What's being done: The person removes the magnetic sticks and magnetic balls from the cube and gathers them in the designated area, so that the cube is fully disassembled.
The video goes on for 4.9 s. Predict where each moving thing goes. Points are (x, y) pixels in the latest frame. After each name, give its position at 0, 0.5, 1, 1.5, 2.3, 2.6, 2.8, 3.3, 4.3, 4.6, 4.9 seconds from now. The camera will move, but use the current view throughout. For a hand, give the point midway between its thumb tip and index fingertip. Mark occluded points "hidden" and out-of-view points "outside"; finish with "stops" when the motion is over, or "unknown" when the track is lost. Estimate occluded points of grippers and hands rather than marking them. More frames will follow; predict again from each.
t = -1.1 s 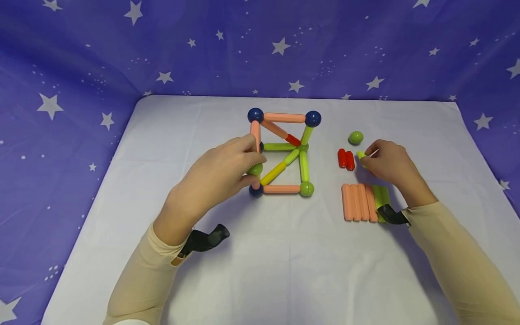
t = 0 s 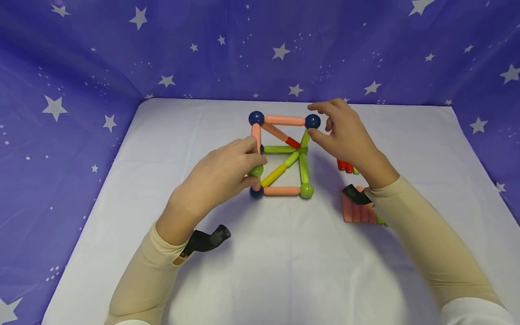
blue magnetic ball: (313, 122) (311, 119) (312, 120) (312, 120) (318, 118) (332, 109) (347, 109) (373, 139) hidden hidden (369, 140)
long green magnetic stick: (306, 138) (306, 138) (306, 138) (306, 138) (306, 138) (306, 138) (306, 138) (306, 138) (306, 138) (311, 138) (321, 147)
right hand: (310, 119) (303, 119) (301, 120) (301, 121) (309, 118) (324, 107) (341, 107) (371, 133) (334, 123) (313, 135) (322, 148)

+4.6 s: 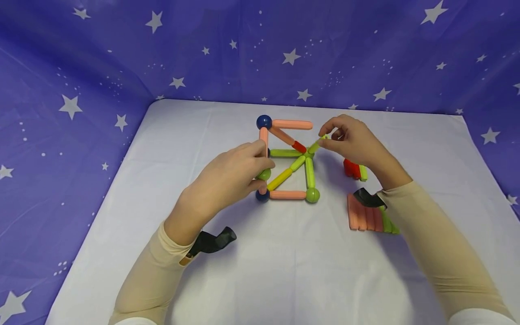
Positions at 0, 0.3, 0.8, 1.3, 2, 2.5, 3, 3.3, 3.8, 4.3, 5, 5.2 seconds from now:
long green magnetic stick: (319, 144) (329, 153) (335, 164) (392, 180) (400, 212) (404, 212) (409, 213) stops
long pink magnetic stick: (292, 124) (292, 124) (292, 124) (292, 124) (292, 124) (292, 124) (287, 135) (289, 161) (375, 169) (417, 207) (411, 222) (411, 219)
left hand: (267, 182) (266, 182) (268, 182) (269, 179) (267, 178) (268, 178) (267, 179) (267, 179) (267, 178) (267, 179) (268, 178) (270, 172)
right hand: (321, 141) (329, 154) (335, 165) (393, 183) (397, 201) (313, 139) (284, 139) (287, 164) (379, 173) (419, 210) (399, 195) (354, 192)

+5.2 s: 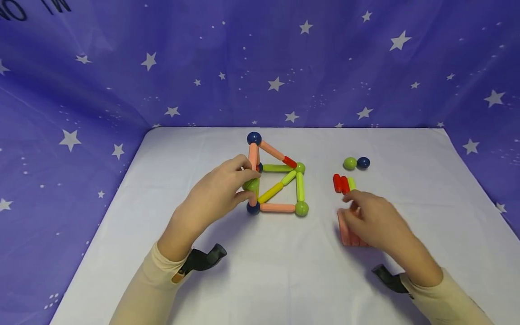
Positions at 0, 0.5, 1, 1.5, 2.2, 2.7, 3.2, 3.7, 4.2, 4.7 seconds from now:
green magnetic ball: (301, 209) (299, 207) (299, 210) (303, 207) (383, 157) (375, 163) (375, 164) stops
right hand: (342, 208) (294, 208) (294, 212) (296, 209) (379, 154) (374, 159) (375, 160) (350, 158) (295, 186) (293, 187)

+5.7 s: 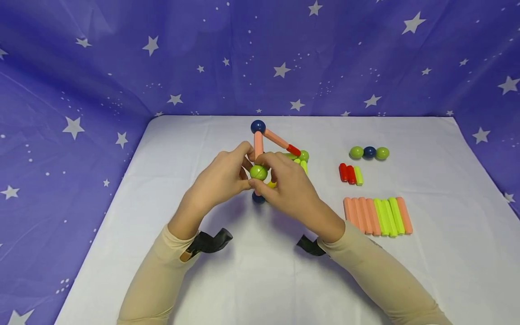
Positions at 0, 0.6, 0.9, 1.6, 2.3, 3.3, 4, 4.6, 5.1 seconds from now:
long pink magnetic stick: (276, 139) (276, 139) (276, 138) (270, 141) (352, 154) (410, 211) stops
short red magnetic stick: (294, 150) (294, 150) (294, 150) (294, 150) (294, 150) (294, 150) (292, 148) (318, 135) (368, 166)
left hand: (255, 174) (257, 174) (261, 177) (260, 175) (260, 182) stops
right hand: (251, 173) (256, 169) (270, 134) (262, 143) (347, 138) (381, 171) (291, 154) (317, 142) (367, 172)

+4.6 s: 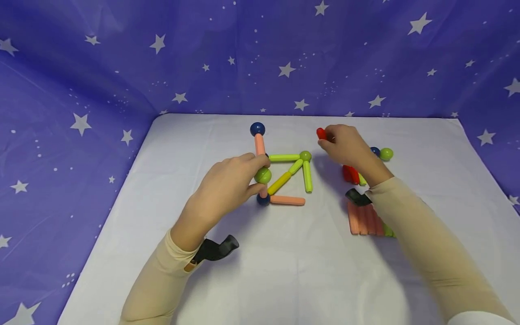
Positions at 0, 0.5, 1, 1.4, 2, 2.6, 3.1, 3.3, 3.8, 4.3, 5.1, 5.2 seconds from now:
short red magnetic stick: (323, 135) (373, 166) (371, 171) (370, 176) stops
green magnetic ball: (263, 175) (263, 175) (263, 176) (264, 175) (265, 175) (267, 175) (270, 176) (272, 178) (285, 172) (299, 176) (297, 183) (297, 183)
magnetic stick-and-ball cube structure: (280, 172) (281, 172) (281, 172) (281, 171) (276, 169) (277, 168) (279, 167) (276, 168) (257, 177) (266, 182) stops
left hand: (266, 183) (266, 183) (266, 183) (265, 182) (262, 179) (257, 172) (262, 126) (255, 130) (234, 167) (248, 182) stops
right hand: (321, 142) (370, 172) unknown

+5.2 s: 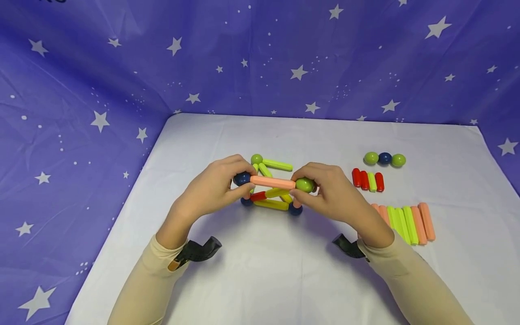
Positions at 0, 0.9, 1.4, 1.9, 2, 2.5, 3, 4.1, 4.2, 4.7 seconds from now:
green magnetic ball: (305, 186) (311, 185) (346, 156) (418, 155) (420, 157) (411, 162) stops
long pink magnetic stick: (297, 201) (297, 201) (297, 201) (297, 201) (297, 201) (297, 201) (297, 201) (315, 221) (316, 222) (329, 230)
right hand: (290, 190) (296, 190) (343, 154) (413, 151) (415, 154) (410, 159) (410, 155) (320, 228) (324, 232) (337, 236)

